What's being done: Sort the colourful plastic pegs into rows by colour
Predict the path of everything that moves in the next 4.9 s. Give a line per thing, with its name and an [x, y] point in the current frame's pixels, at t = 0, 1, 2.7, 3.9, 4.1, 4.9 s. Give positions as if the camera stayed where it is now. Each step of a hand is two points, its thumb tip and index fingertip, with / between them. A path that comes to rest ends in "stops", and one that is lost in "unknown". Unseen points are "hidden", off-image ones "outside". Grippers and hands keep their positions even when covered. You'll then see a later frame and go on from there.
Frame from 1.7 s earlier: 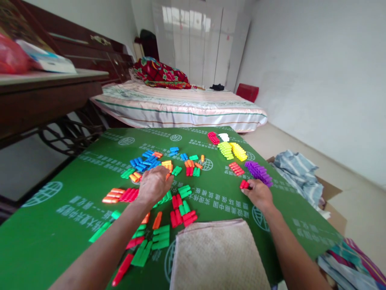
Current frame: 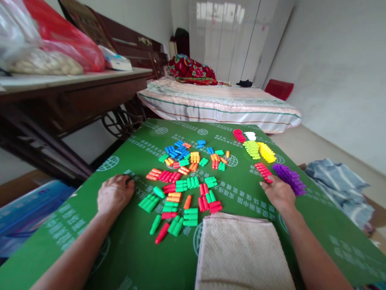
red peg pair: [204, 189] [204, 189] [202, 191] [206, 183] [207, 182] hidden
green peg pair: [210, 197] [210, 197] hidden [205, 196] [208, 197] [208, 183]
left hand: [133, 179]/[129, 179] [133, 182]/[131, 181] [132, 181]/[130, 179] [185, 186]/[185, 181] [208, 194]/[207, 190] [208, 187]/[207, 189]
right hand: [262, 183]/[265, 180] [206, 204]/[208, 203] [204, 196]/[203, 198] [212, 187]/[213, 192] [214, 188]/[214, 192] unknown

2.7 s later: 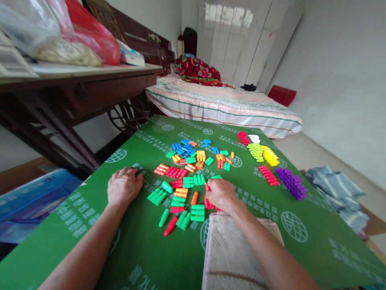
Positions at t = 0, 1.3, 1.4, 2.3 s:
red peg pair: [208, 188] [215, 179] [217, 179] hidden
green peg pair: hidden [215, 191] [218, 193] [215, 180]
left hand: [141, 174]/[138, 172] [195, 181]/[193, 176] [219, 190]/[215, 186] [216, 184]/[214, 186]
right hand: [210, 193]/[209, 194] [223, 183]/[222, 188] [225, 184]/[223, 188] unknown

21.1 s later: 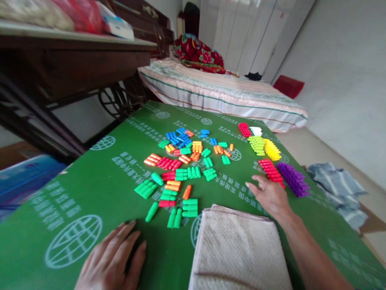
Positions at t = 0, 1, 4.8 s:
right hand: [249, 184]/[251, 180] [169, 211]/[170, 212] unknown

